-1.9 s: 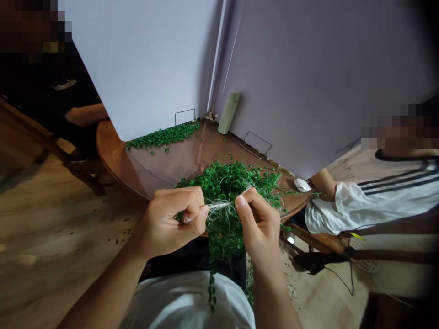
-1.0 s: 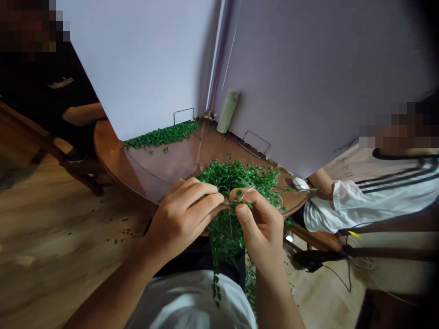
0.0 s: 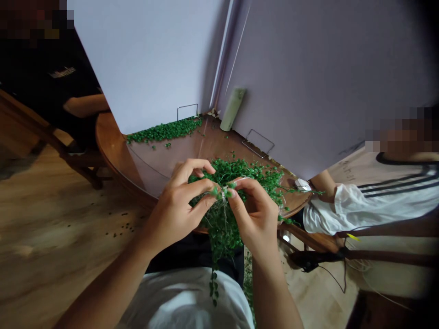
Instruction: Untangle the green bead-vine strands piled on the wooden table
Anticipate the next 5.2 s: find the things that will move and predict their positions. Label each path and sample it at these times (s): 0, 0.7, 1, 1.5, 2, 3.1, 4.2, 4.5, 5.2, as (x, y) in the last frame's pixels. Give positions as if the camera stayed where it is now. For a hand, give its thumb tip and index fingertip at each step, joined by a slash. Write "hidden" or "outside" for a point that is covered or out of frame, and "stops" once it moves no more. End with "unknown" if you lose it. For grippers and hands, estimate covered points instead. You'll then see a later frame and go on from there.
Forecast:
tangled bunch of green bead vines: (231, 195) (234, 196) (230, 193) (233, 193) (233, 192) (233, 200) (239, 199) (236, 201) (231, 205)
left hand: (213, 192)/(218, 193) (224, 197)/(222, 187) (211, 179)/(217, 182) (207, 175)/(214, 170) (196, 174)/(201, 177) (180, 191)/(179, 183) (215, 199)/(208, 208) (187, 166)/(180, 179) (172, 143)/(170, 121)
right hand: (230, 192)/(228, 191) (224, 188)/(220, 188) (222, 190)/(219, 182) (198, 197)/(212, 169) (197, 203)/(199, 205) (230, 208)/(222, 208) (223, 212)/(218, 218) (207, 229)/(204, 241) (222, 210)/(217, 216)

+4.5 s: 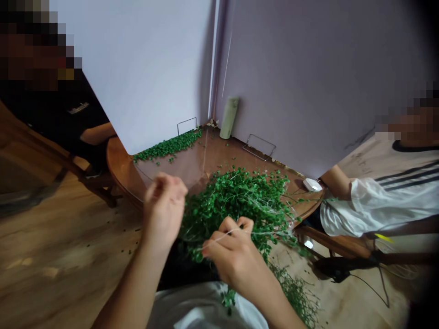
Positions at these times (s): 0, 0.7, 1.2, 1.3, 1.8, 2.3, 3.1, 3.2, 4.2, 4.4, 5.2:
tangled bunch of green bead vines: (237, 210) (231, 215) (230, 214) (232, 214) (235, 214) (235, 215) (235, 214) (236, 216) (232, 219) (237, 215) (235, 161)
left hand: (181, 182)/(177, 194) (170, 160)/(167, 140) (211, 229)/(207, 239) (211, 231)/(206, 244) (210, 225)/(209, 239) (197, 215)/(199, 217) (206, 216)/(200, 233) (205, 218)/(203, 237) (171, 154)/(170, 145) (166, 215)/(165, 197) (209, 170)/(216, 168)
right hand: (209, 242)/(207, 255) (222, 221)/(218, 227) (220, 226)/(213, 233) (221, 226)/(215, 233) (215, 237)/(217, 250) (224, 233)/(220, 237) (212, 223)/(213, 231) (212, 230)/(217, 245) (223, 221)/(221, 229) (227, 201)/(225, 209) (233, 145)/(230, 145)

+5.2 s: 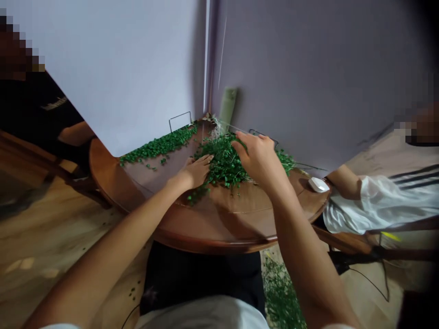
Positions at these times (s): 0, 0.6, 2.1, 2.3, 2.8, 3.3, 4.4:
tangled bunch of green bead vines: (235, 161) (247, 146) (249, 157) stops
small green bead sprig: hidden (201, 169) hidden (201, 157) (208, 171) hidden hidden
left hand: (205, 172)/(214, 168) (205, 146)/(211, 150) unknown
right hand: (232, 145)/(228, 144) (221, 173)/(217, 166) (226, 177)/(215, 174) (224, 172)/(218, 169) (223, 183)/(216, 185) (209, 198)/(207, 202) (211, 191)/(207, 193)

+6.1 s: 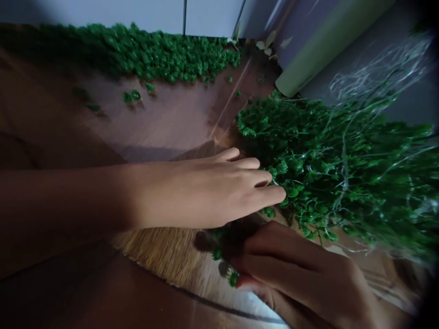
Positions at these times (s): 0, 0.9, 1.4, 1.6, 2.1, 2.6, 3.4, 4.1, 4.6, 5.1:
small green bead sprig: (219, 241) (232, 245) (220, 240) (218, 238) (223, 238) (223, 238) (230, 238) (224, 233) (219, 230) (204, 230)
left hand: (248, 195)/(268, 206) (243, 194)/(268, 207) (244, 194)/(264, 205) (238, 188)/(261, 202) (236, 192)/(263, 204) (250, 189)/(264, 196) (238, 185)/(263, 195) unknown
right hand: (243, 273)/(237, 274) (248, 251)/(241, 265) (249, 255)/(244, 259) (249, 242)/(240, 236) (245, 227)/(236, 228) (239, 233)/(232, 232) (246, 251)/(247, 259) (256, 230)/(238, 208) (243, 225)/(222, 207) (234, 218)/(232, 223)

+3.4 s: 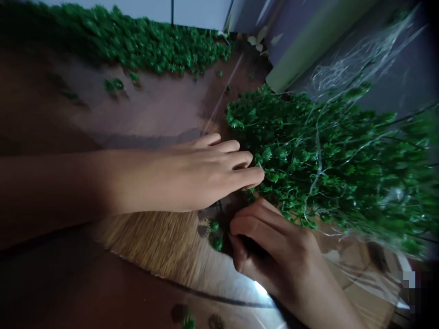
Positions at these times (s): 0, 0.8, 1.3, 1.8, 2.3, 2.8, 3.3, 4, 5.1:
small green bead sprig: (217, 228) (211, 233) (204, 238) (187, 232) (190, 234) (193, 239) (180, 229) (175, 218) (171, 226)
right hand: (232, 241)/(232, 248) (241, 219)/(223, 198) (229, 215)/(208, 198) (220, 209)/(218, 214) (220, 209)/(214, 214) (223, 210)/(218, 220) (220, 228)/(218, 238) (236, 207)/(232, 201) (222, 213)/(215, 212)

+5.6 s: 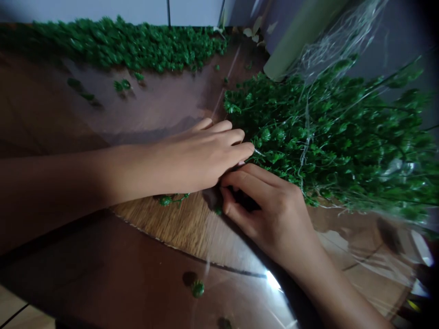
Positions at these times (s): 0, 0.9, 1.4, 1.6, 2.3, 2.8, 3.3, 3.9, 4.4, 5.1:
small green bead sprig: (176, 198) (177, 192) (182, 191) (181, 190) (205, 165) hidden hidden (219, 166) (210, 160) hidden
left hand: (228, 159)/(235, 166) (243, 150)/(233, 160) (241, 152)/(229, 160) unknown
right hand: (228, 189)/(218, 193) (240, 184)/(235, 191) (277, 179)/(261, 172) (283, 182)/(270, 174) (260, 182)/(249, 179) (233, 180)/(224, 177) (233, 176)/(227, 174) (238, 182)/(230, 184) (250, 179)/(242, 181) (225, 186)/(217, 187)

